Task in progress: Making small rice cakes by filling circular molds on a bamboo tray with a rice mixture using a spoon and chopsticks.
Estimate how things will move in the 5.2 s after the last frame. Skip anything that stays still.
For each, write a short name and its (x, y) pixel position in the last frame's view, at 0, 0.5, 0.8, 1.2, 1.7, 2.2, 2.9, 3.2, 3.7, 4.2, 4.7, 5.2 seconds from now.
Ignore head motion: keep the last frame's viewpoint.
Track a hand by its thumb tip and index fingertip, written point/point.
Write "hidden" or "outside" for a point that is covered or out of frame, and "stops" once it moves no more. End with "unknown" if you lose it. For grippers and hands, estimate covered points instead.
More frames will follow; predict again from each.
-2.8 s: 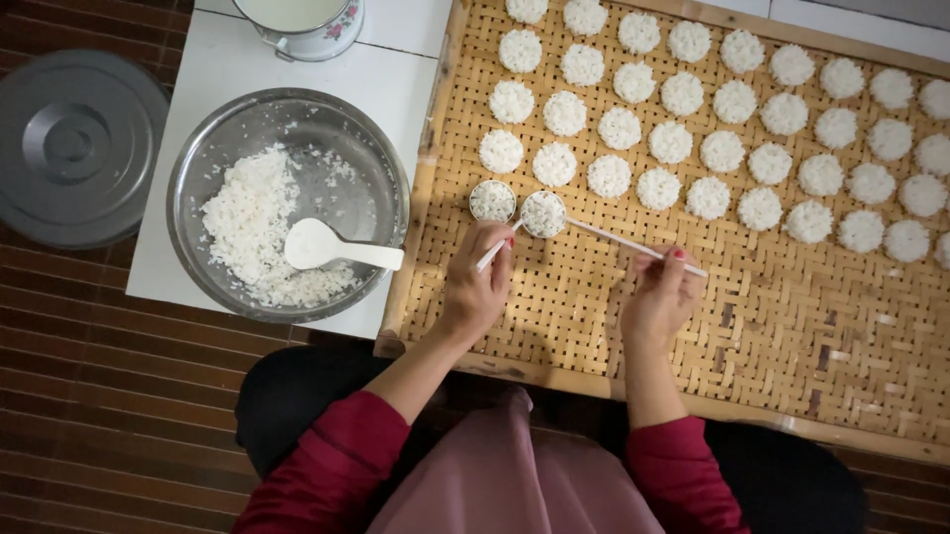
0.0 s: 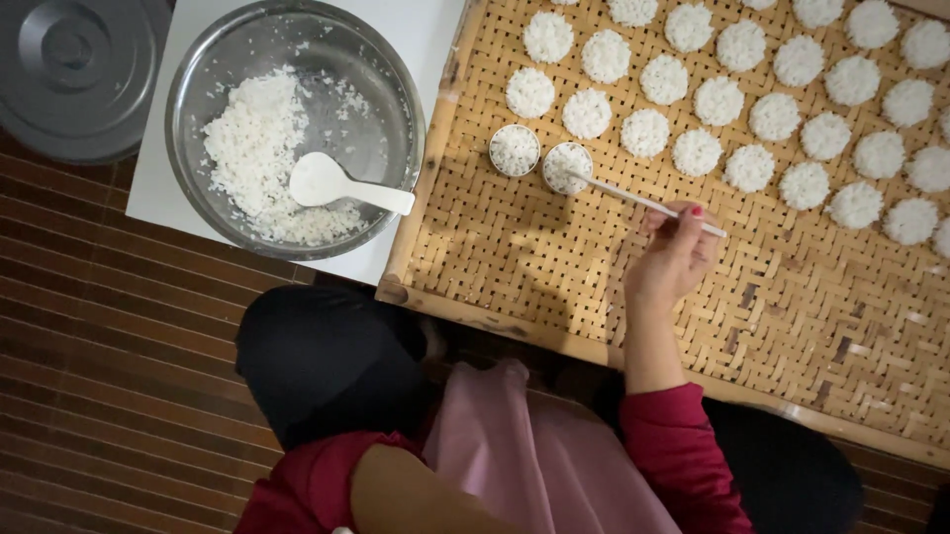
pale pink chopstick: hidden hidden hidden (419, 483) (533, 232) (500, 229) (499, 226) (500, 226) (501, 223) (501, 223) (515, 223) (366, 128)
pale pink chopstick: (647, 203) (653, 193) (649, 186) (656, 187) (639, 198) (650, 207) (637, 213) (650, 225) (659, 225) (669, 214) (618, 217) (412, 107)
right hand: (699, 208)/(683, 211) (700, 200)/(680, 201) (695, 193)/(672, 194) (711, 199)/(689, 196) (690, 200)/(667, 201) (703, 218)/(681, 218) (691, 218)/(672, 219) (703, 231)/(682, 232) (713, 230)/(686, 230) (722, 230)/(704, 231) (666, 226)/(644, 225) (505, 191)/(534, 136)

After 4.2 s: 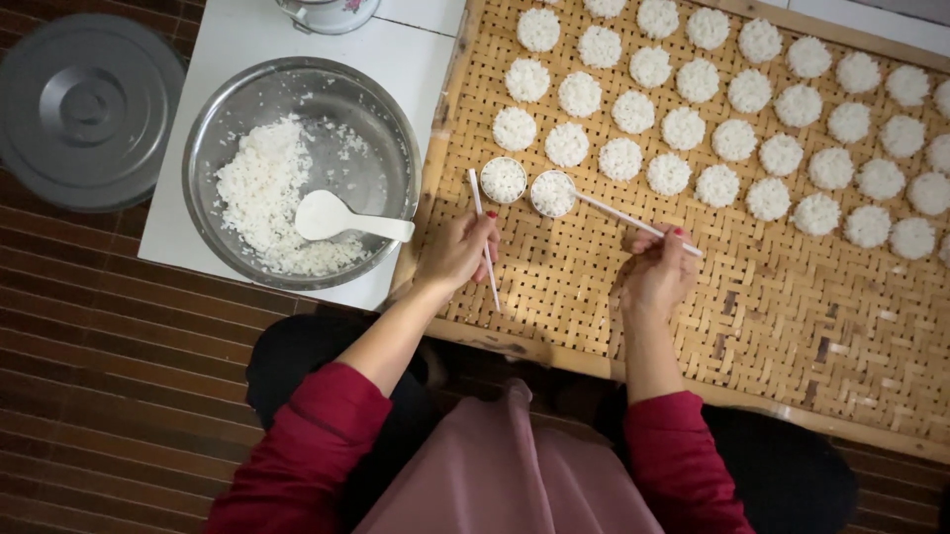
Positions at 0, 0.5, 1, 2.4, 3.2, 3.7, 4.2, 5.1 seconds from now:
pale pink chopstick: (484, 239) (497, 235) (358, 153) (345, 151) (321, 152) (163, 287) (173, 202) (181, 193)
pale pink chopstick: (635, 223) (590, 226) (398, 133) (388, 133) (366, 125) (54, 232) hidden hidden
white plastic rice spoon: (346, 220) (346, 220) (346, 220) (346, 220) (346, 220) (389, 205) (345, 120) (361, 178)
small ring mold: (503, 179) (503, 179) (497, 181) (496, 166) (470, 217) (479, 209) stops
left hand: (490, 218)/(497, 241) (512, 204)/(514, 231) (328, 123)/(360, 130) (313, 123)/(347, 129) (274, 121)/(313, 124) outside/(59, 216) (207, 217)/(188, 212) (204, 217)/(195, 209)
right hand: (684, 232)/(668, 235) (633, 230)/(614, 231) (486, 209)/(509, 157) (485, 182)/(516, 129) (450, 235)/(483, 195) (371, 229)/(372, 219) (329, 146)/(293, 138) (335, 182)/(318, 183)

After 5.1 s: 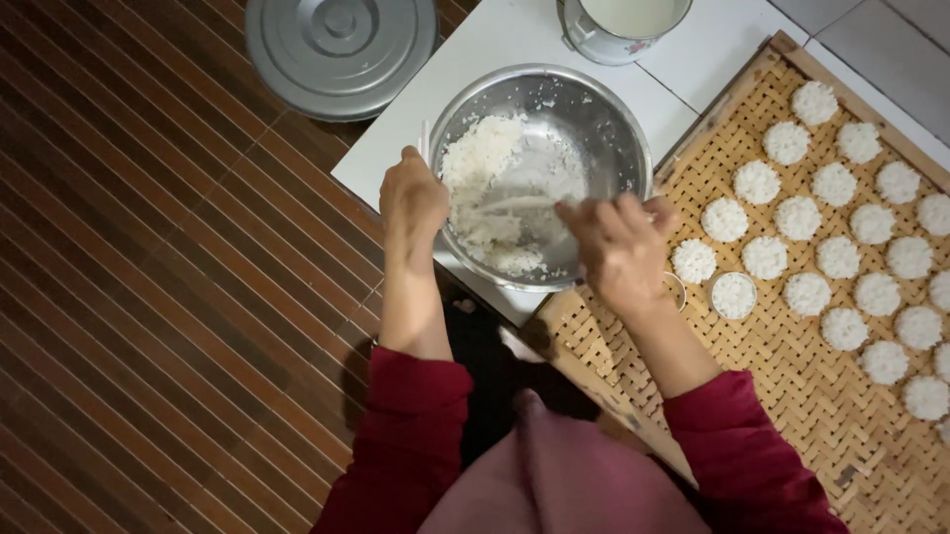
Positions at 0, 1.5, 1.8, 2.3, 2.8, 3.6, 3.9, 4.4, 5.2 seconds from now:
pale pink chopstick: (425, 148) (430, 149) (427, 146) (427, 151) (431, 145) (423, 144) (422, 142) (415, 143) (625, 314)
white plastic rice spoon: (522, 203) (498, 211) (506, 203) (617, 234) (714, 315) (705, 304) (704, 304) (706, 313) (563, 227)
left hand: (433, 179)/(420, 166) (434, 181)/(429, 177) (435, 183)/(429, 176) (438, 187)/(420, 170) (444, 181)/(426, 165) (433, 176)/(419, 165) (431, 175)/(417, 165) (432, 170)/(415, 167) (698, 259)/(690, 285)
right hand: (582, 220)/(563, 211) (535, 234)/(526, 217) (541, 231)/(533, 210) (658, 282)/(653, 258) (749, 357)/(745, 337) (766, 364)/(745, 342) (771, 367)/(749, 344) (764, 365)/(747, 345) (709, 291)/(684, 295)

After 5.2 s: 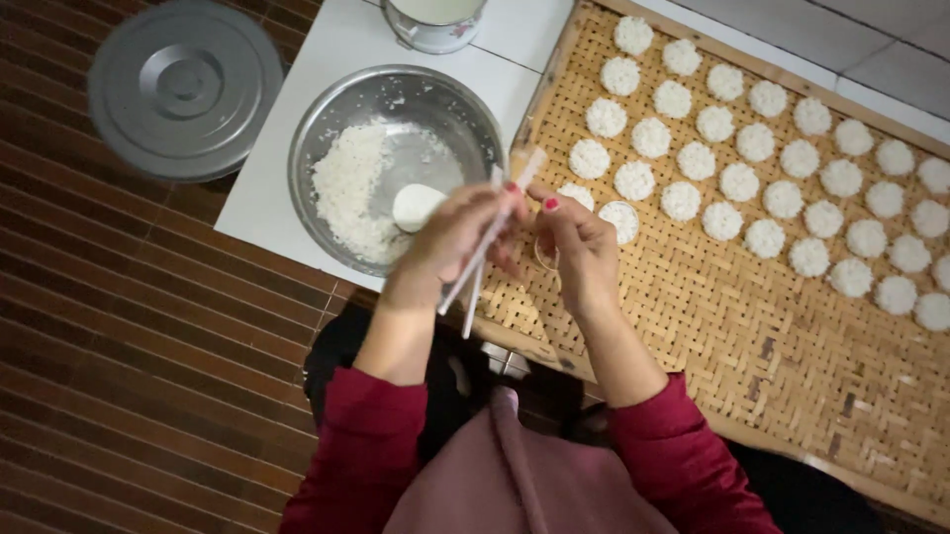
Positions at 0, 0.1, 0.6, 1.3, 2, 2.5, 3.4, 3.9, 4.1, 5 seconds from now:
pale pink chopstick: (481, 260) (507, 292) (530, 242) (518, 234) (525, 220) (526, 221) (549, 251) (561, 276) (562, 272) (542, 265)
pale pink chopstick: (490, 234) (523, 267) (668, 284) (613, 261) (618, 245) (620, 257) (612, 294) (640, 283) (641, 283) (623, 282)
left hand: (519, 187)/(526, 212) (556, 217)/(564, 245) (535, 228)/(552, 220) (518, 238)/(529, 234) (521, 217)/(534, 219) (523, 217)/(535, 220) (545, 249)/(552, 262) (571, 283)/(572, 283) (566, 279)/(567, 282) (538, 266)/(546, 275)
right hand: (550, 210)/(531, 223) (566, 216)/(545, 234) (717, 295)/(696, 291) (648, 274)/(627, 267) (649, 252)/(628, 247) (655, 267)/(633, 264) (632, 303)/(613, 302) (669, 291)/(647, 286) (676, 292)/(651, 287) (650, 290)/(629, 284)

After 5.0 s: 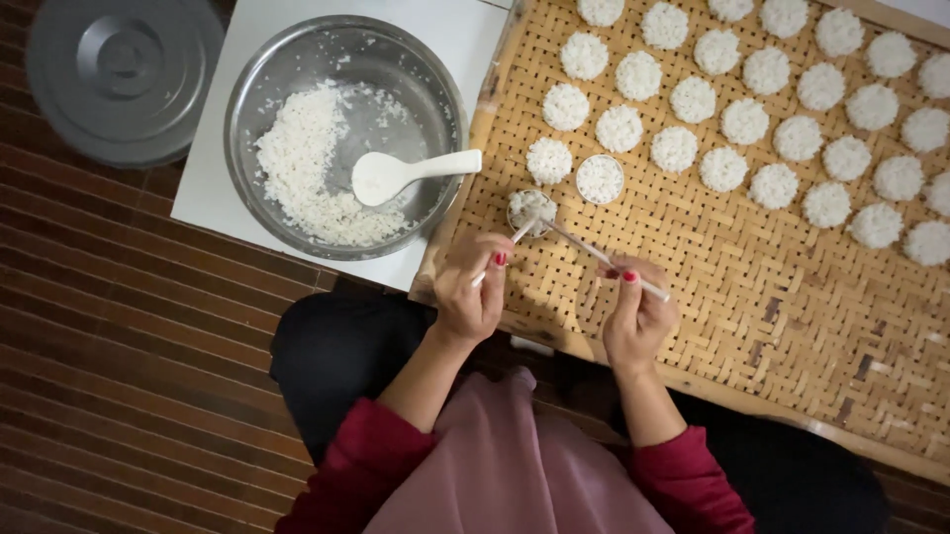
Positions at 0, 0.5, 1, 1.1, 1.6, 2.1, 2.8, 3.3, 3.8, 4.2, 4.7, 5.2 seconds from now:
pale pink chopstick: (505, 249) (474, 225) (469, 234) (467, 234) (462, 222) (460, 225) (467, 238) (484, 237) (504, 182) (513, 166) (518, 152) (506, 168)
pale pink chopstick: (604, 258) (584, 234) (577, 237) (585, 231) (567, 161) (582, 169) (604, 240) (573, 257) (587, 264) (606, 257) (590, 261) (578, 248)
left hand: (498, 251)/(511, 259) (478, 222)/(486, 219) (465, 229)/(481, 237) (465, 230)/(479, 239) (457, 213)/(472, 223) (454, 218)/(471, 230) (468, 232)/(480, 244) (488, 235)/(495, 239) (509, 170)/(525, 173) (504, 146)/(528, 148) (500, 128)/(525, 140) (517, 143)/(519, 164)
right hand: (634, 267)/(612, 260) (618, 243)/(592, 237) (617, 241)/(591, 240) (618, 234)/(594, 233) (600, 129)/(579, 147) (621, 141)/(593, 155) (636, 244)/(610, 245) (599, 270)/(578, 270) (598, 282)/(586, 273) (620, 280)/(602, 271) (595, 282)/(589, 266) (591, 272)/(579, 257)

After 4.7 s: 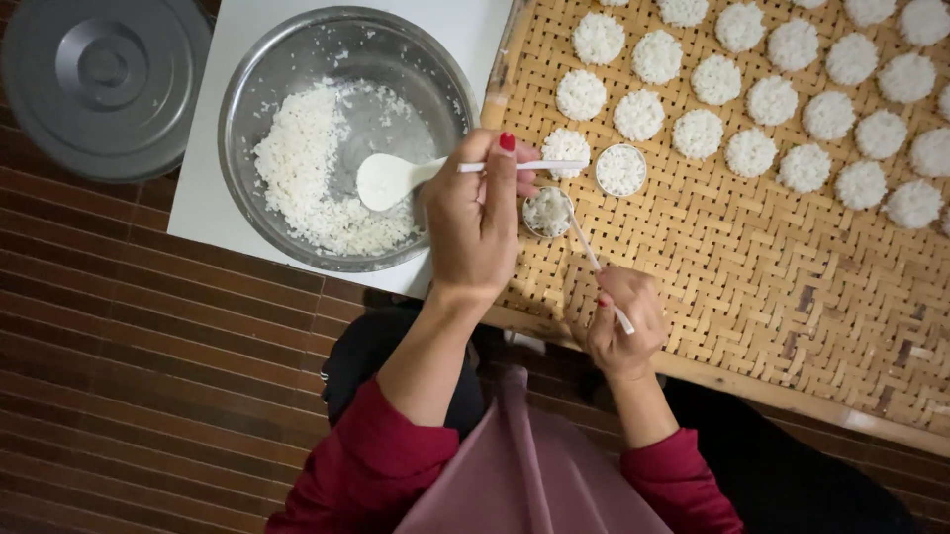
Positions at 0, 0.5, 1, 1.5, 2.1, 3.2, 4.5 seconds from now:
pale pink chopstick: (521, 166) (509, 180) (498, 167) stops
pale pink chopstick: (598, 268) (586, 256) (623, 237) (613, 231) (625, 235) (639, 253) (638, 248)
left hand: (501, 144)/(527, 152) (519, 155)/(522, 174) (502, 142)/(514, 159) (499, 138)/(508, 154) (498, 140)/(504, 149) (496, 139)/(505, 147) (499, 138)/(511, 162)
right hand: (605, 291)/(597, 274) (600, 281)/(587, 265) (667, 254)/(642, 244) (664, 236)/(636, 234) (674, 238)/(648, 237) (686, 255)/(665, 253) (694, 243)/(665, 243)

